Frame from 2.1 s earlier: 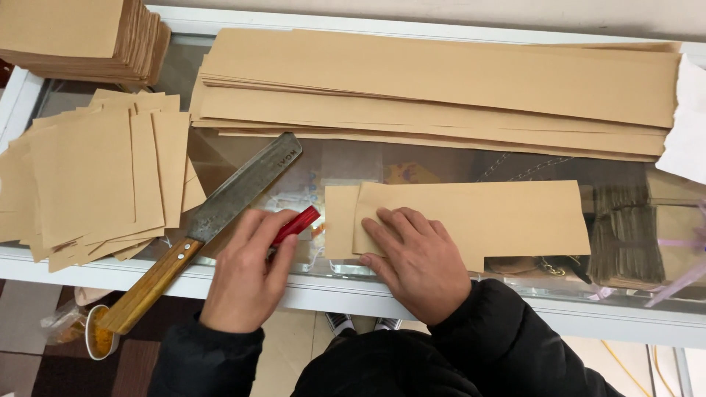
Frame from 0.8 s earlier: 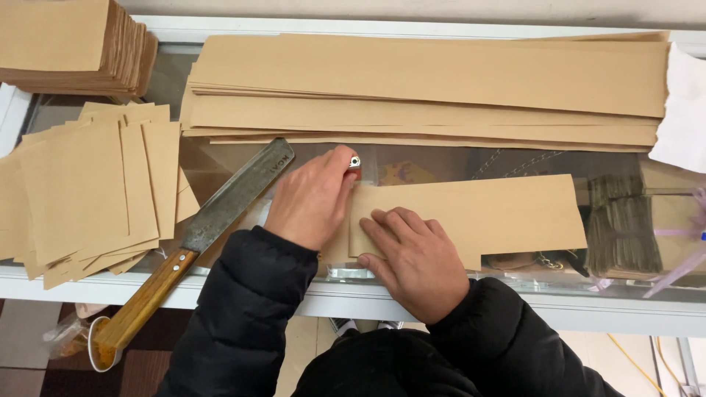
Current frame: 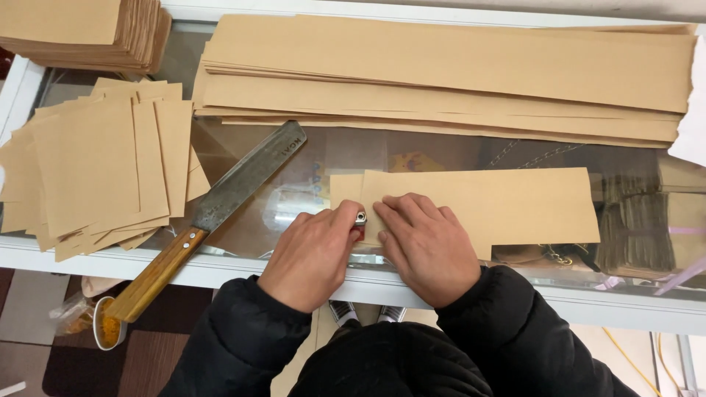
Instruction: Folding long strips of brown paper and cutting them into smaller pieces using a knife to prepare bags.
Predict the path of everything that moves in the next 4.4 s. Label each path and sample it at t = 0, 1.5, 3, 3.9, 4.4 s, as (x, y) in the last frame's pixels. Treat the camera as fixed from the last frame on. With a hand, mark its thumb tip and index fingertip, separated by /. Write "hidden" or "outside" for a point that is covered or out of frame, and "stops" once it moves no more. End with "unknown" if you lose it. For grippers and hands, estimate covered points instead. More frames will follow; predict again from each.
large knife with wooden handle: (206, 218) (206, 218) (206, 218) (204, 217) (234, 240)
red lighter: (360, 222) hidden (304, 212) stops
folded brown paper piece: (426, 213) (424, 212) (389, 254) (418, 223) (443, 213)
left hand: (354, 234)/(354, 232) (339, 218)/(334, 198) (334, 224)/(337, 223) (202, 245)/(183, 212) (234, 265)/(213, 229)
right hand: (381, 232)/(377, 209) (429, 228)/(446, 179) (404, 274)/(399, 259) (428, 229)/(415, 238) (455, 220)/(444, 221)

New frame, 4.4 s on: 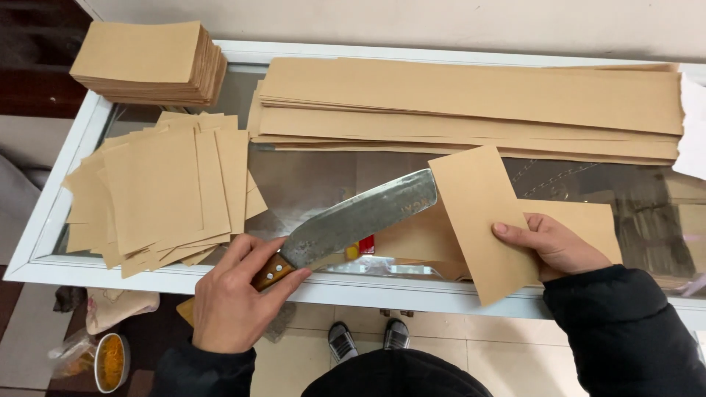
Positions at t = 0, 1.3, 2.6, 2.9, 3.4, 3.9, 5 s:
large knife with wooden handle: (306, 248) (367, 235) (362, 249) (324, 261) (367, 247) (327, 262) (302, 247)
folded brown paper piece: (483, 224) (442, 245) (449, 251) (471, 247) (442, 261) (470, 258) (460, 277)
left hand: (305, 272)/(285, 239) (375, 256)/(351, 226) (367, 269)/(342, 237) (327, 284)/(300, 251) (373, 267)/(348, 236) (330, 284)/(304, 251) (306, 276)/(280, 238)
right hand: (498, 229)/(484, 233) (454, 254)/(441, 254) (462, 260)/(451, 261) (484, 253)/(476, 257) (455, 269)/(441, 265) (481, 266)/(469, 267) (473, 286)/(458, 285)

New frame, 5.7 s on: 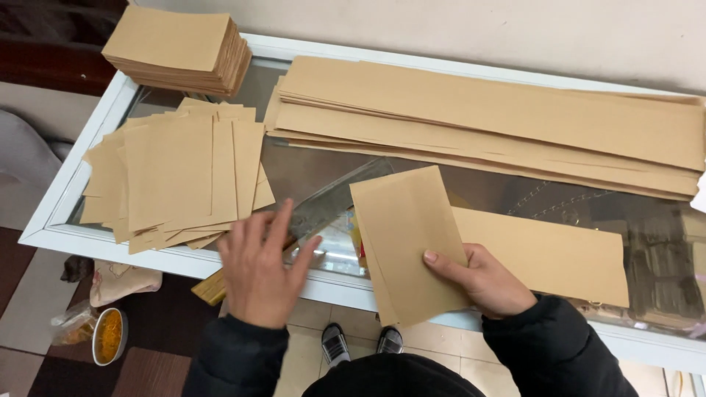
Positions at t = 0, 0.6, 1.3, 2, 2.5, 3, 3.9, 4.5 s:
red lighter: (360, 245) (360, 245) (360, 245) (344, 228) (342, 233) stops
folded brown paper piece: (410, 245) (253, 183) (173, 170) stops
brown paper strip: (507, 249) (507, 249) (507, 249) (503, 252) (492, 245) (432, 230) (443, 230) (445, 236)
left hand: (319, 242)/(288, 201) (220, 226)/(175, 176) (194, 216)/(177, 204) (351, 259)/(348, 246) (397, 259)/(374, 225) (368, 228)/(373, 239) (463, 266)/(478, 225) (492, 276)/(482, 232)
right hand: (428, 256)/(412, 267) (377, 241)/(354, 238) (411, 229)/(407, 216) (439, 252)/(452, 203) (478, 219)/(486, 218) (508, 236)/(506, 222) (507, 231)/(508, 246) (509, 225)/(498, 243)

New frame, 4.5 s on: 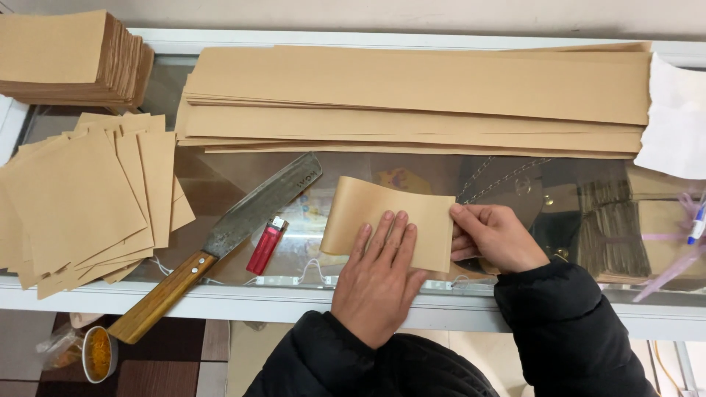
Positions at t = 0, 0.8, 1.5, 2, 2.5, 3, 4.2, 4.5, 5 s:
red lighter: (266, 246) (266, 246) (266, 246) (266, 246) (266, 246) (266, 246) (288, 240) (292, 240) (341, 214)
brown paper strip: (390, 225) (393, 226) (393, 227) (392, 227) (392, 228) (409, 232) stops
left hand: (427, 270)/(414, 225) (342, 250)/(343, 210) (342, 251)/(343, 210) (343, 251)/(343, 211) (343, 251)/(344, 212) (381, 264)/(369, 217) (289, 253)/(283, 222) (296, 254)/(286, 239) (343, 227)/(348, 209)
right hand: (448, 210)/(440, 229) (441, 223)/(454, 238) (443, 224)/(456, 238) (443, 224)/(461, 238) (443, 223)/(458, 237) (471, 215)/(488, 222) (368, 245)/(366, 225) stops

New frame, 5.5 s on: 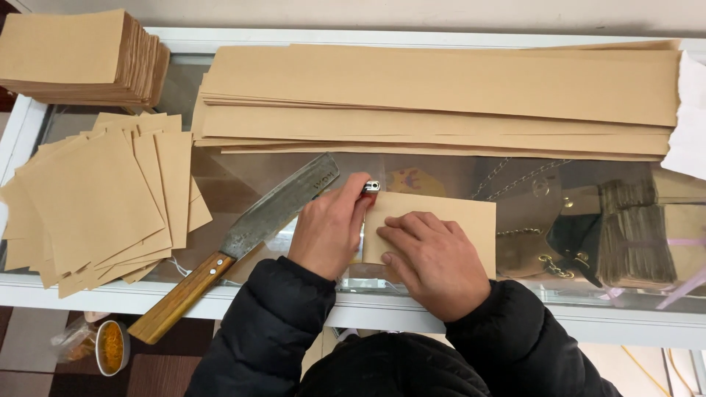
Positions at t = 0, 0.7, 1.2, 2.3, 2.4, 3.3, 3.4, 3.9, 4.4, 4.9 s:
large knife with wooden handle: (235, 245) (235, 245) (235, 245) (235, 245) (235, 245) (235, 245) (235, 245) (237, 247) (218, 258) (240, 278)
red lighter: (370, 190) (370, 192) (365, 243) (319, 256) stops
brown paper strip: (430, 234) (429, 236) (431, 234) (431, 234) (429, 233) (398, 280) (394, 280) (397, 263) (417, 257) (442, 246)
left hand: (370, 202)/(371, 189) (368, 205)/(369, 188) (358, 254)/(367, 240) (317, 262)/(307, 221) (317, 263)/(302, 217) (346, 257)/(349, 263) (334, 259)/(339, 266) (239, 271)/(208, 236) (219, 289)/(193, 246) (235, 309)/(211, 276)
right hand: (384, 254)/(379, 234) (386, 256)/(380, 234) (386, 255)/(381, 233) (452, 237)/(467, 213) (450, 235)/(460, 225) (406, 301)/(421, 309) (397, 304)/(410, 311) (391, 265)/(392, 274) (418, 265)/(412, 268) (445, 254)/(439, 259)

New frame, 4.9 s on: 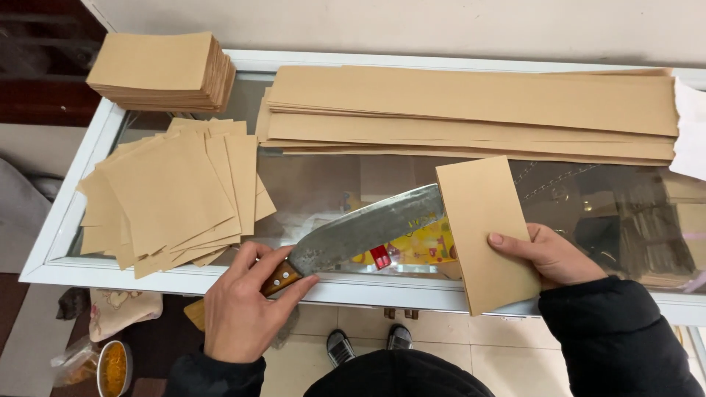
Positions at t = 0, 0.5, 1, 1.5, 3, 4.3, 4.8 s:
large knife with wooden handle: (316, 254) (330, 259) (380, 238) (382, 244) (356, 258) (377, 252) (334, 250)
brown paper strip: (488, 234) (492, 235) (447, 250) (458, 256) (474, 261) (451, 278) (460, 277)
left hand: (314, 279)/(292, 249) (333, 282)/(308, 254) (385, 261)/(361, 234) (383, 265)/(360, 237) (362, 285)/(335, 248) (381, 272)/(361, 233) (337, 273)/(314, 234)
right hand: (493, 240)/(484, 248) (496, 238)/(487, 249) (452, 261)/(439, 263) (468, 265)/(455, 269) (481, 270)/(471, 275) (460, 286)/(447, 286) (469, 284)/(464, 292)

